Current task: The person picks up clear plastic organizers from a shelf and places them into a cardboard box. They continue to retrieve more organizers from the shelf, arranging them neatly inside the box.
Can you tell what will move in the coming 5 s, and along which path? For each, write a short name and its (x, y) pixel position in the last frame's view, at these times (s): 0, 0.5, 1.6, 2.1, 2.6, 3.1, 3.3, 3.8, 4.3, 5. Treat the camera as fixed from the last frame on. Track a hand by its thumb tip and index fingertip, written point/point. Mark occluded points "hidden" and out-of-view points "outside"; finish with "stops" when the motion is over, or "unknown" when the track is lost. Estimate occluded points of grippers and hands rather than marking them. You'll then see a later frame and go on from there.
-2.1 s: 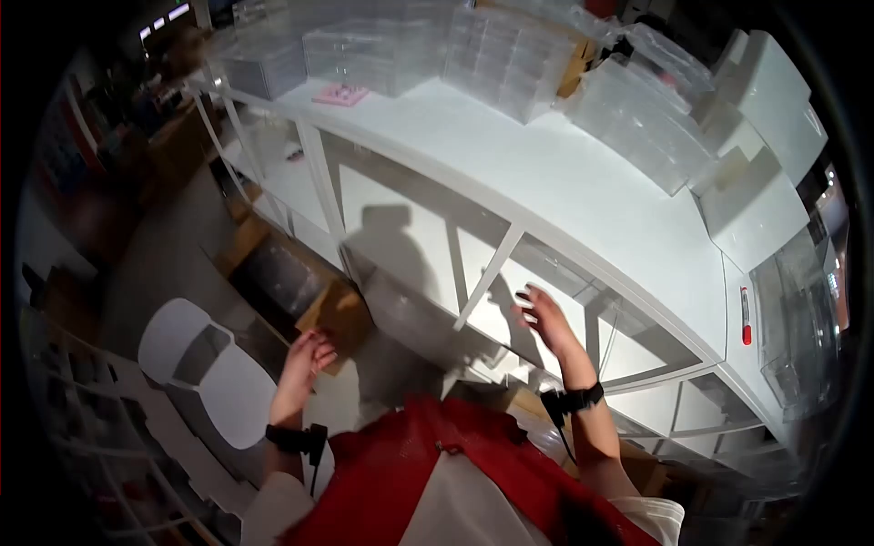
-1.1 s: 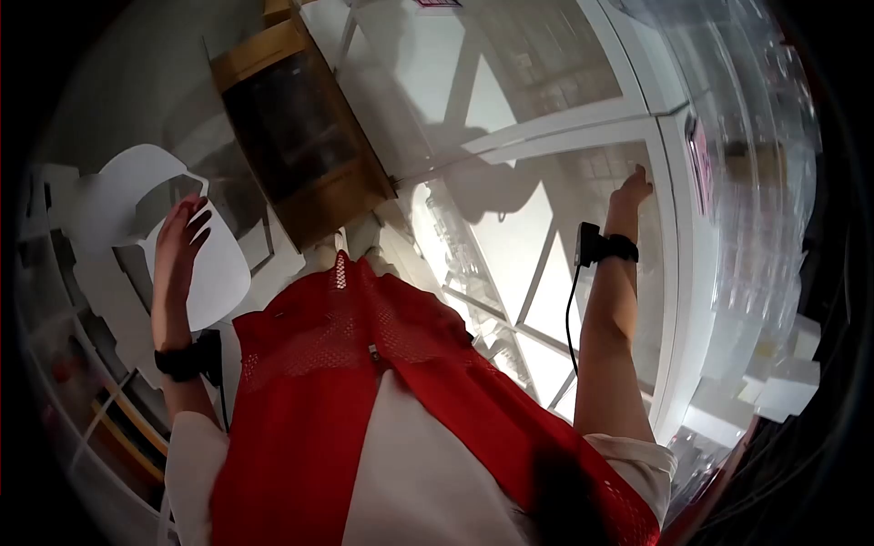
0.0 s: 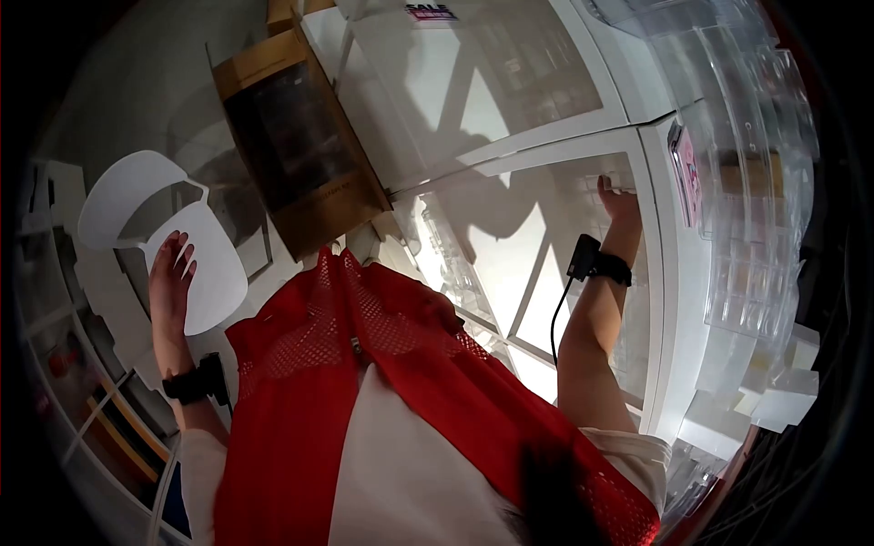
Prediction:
plastic-wrapped clear organizer: hidden hidden (544, 277) (549, 259) (535, 256) (558, 292) (556, 295) (551, 304) (526, 276) (497, 386)
clear compartment organizer tray: (617, 205) (581, 260) (539, 300) (505, 274) (522, 280) (514, 285) (510, 291) (517, 303) (501, 282) hidden
left hand: (163, 245)/(177, 233) (180, 205)/(195, 195) (508, 268)/(558, 246) (539, 254)/(539, 223) (519, 211)/(523, 252) (543, 284)/(556, 240) (521, 289)/(560, 256) (522, 288)/(567, 270) (493, 203)/(487, 221) (476, 301)/(479, 306)
right hand: (635, 176)/(624, 171) (604, 237)/(592, 227) (548, 323)/(536, 307) (542, 313)/(529, 310) (562, 319)/(545, 321) (542, 311)/(525, 316) (542, 314)/(529, 308) (561, 319)/(548, 306) (554, 319)/(540, 301) (500, 427)/(496, 404)

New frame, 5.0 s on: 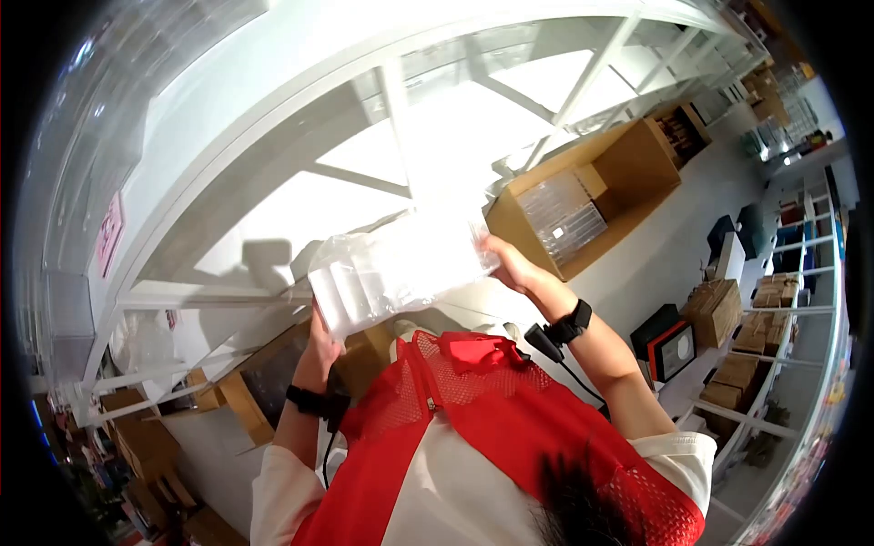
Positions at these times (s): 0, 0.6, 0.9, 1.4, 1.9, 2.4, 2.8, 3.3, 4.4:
plastic-wrapped clear organizer: (400, 268) (514, 284) (385, 288) (299, 220) (278, 219) (287, 219) stops
left hand: (314, 297)/(336, 276) (464, 320)/(462, 300) (344, 327)/(339, 314) (255, 275)/(261, 268) (228, 272)/(242, 262) (271, 283)/(294, 274) (303, 347)/(323, 318) (333, 364)/(339, 334) (298, 270)/(316, 253)
right hand: (479, 244)/(460, 238) (597, 273)/(571, 270) (472, 267)/(455, 261) (333, 185)/(330, 196) (320, 211)/(347, 195) (473, 57)/(455, 75) (431, 20)/(422, 34) (436, 28)/(426, 44) (512, 115)/(505, 131)

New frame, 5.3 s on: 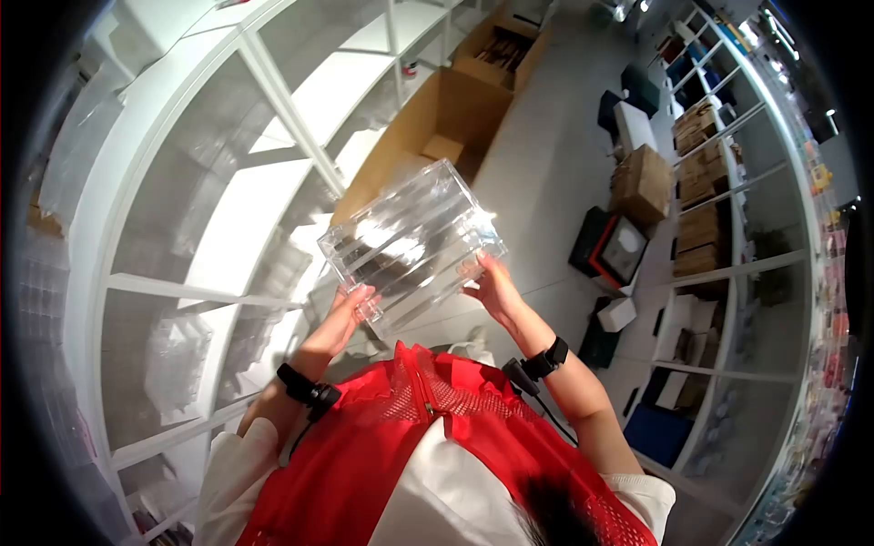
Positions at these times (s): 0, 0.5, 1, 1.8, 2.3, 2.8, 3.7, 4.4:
clear plastic drawer organizer: (411, 248) (516, 246) (498, 171) (454, 130) (435, 167) (433, 177) (434, 158) (429, 169)
left hand: (360, 289)/(360, 278) (468, 249)/(470, 261) (449, 146)/(445, 147) (444, 153)/(432, 152) (431, 174)/(416, 168) (433, 176)/(417, 166) (435, 178)/(417, 169) (427, 182)/(419, 171)
right hand: (480, 256)/(474, 252) (601, 218)/(583, 232) (535, 109)/(524, 126) (457, 114)/(466, 124) (446, 152)/(447, 151) (446, 161)/(447, 160) (439, 158)/(439, 165) (444, 153)/(450, 146)

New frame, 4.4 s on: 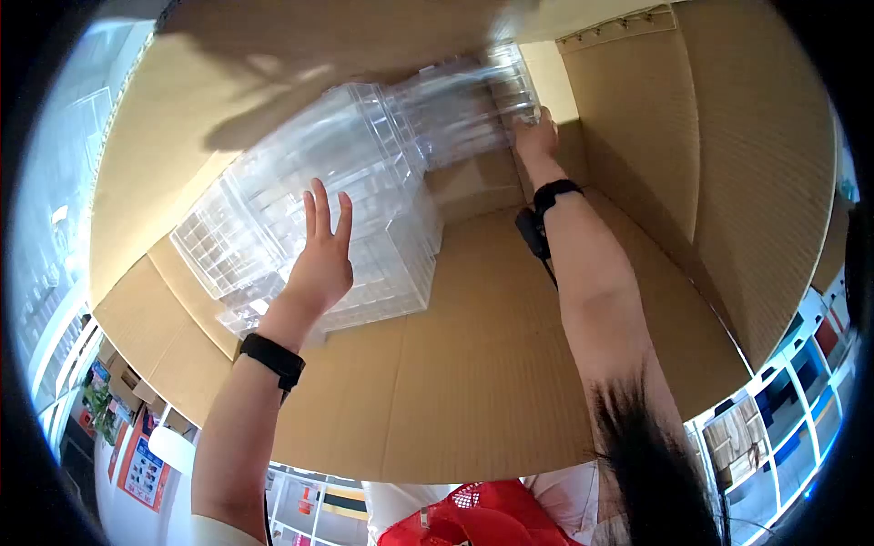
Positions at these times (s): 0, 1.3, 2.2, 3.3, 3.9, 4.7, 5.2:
clear plastic drawer organizer: hidden hidden hidden hidden (615, 321) (518, 103) (505, 93)
right hand: (516, 118)/(549, 111) (343, 525)/(364, 444) unknown

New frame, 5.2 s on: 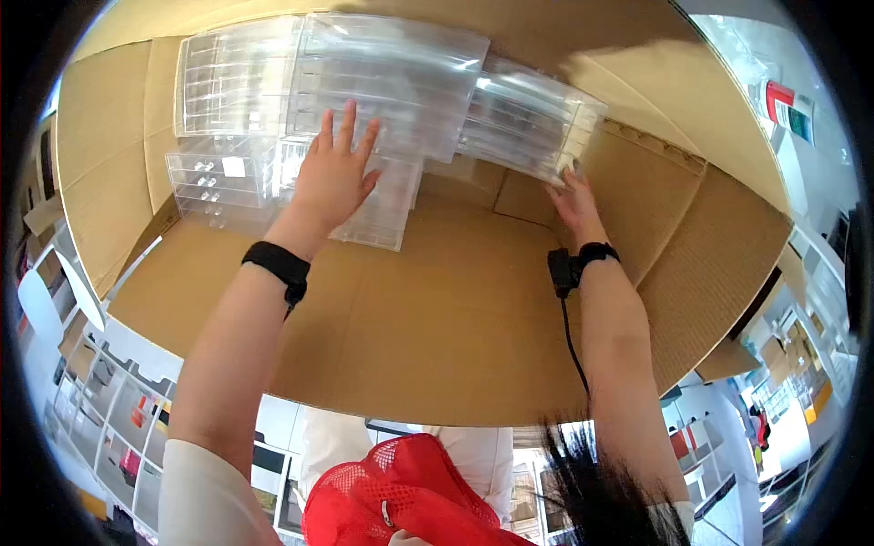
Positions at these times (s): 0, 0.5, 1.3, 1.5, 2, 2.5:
left hand: (375, 169)/(376, 119) (364, 199)/(370, 97) unknown
right hand: (566, 168)/(570, 160) (569, 158)/(598, 144) unknown

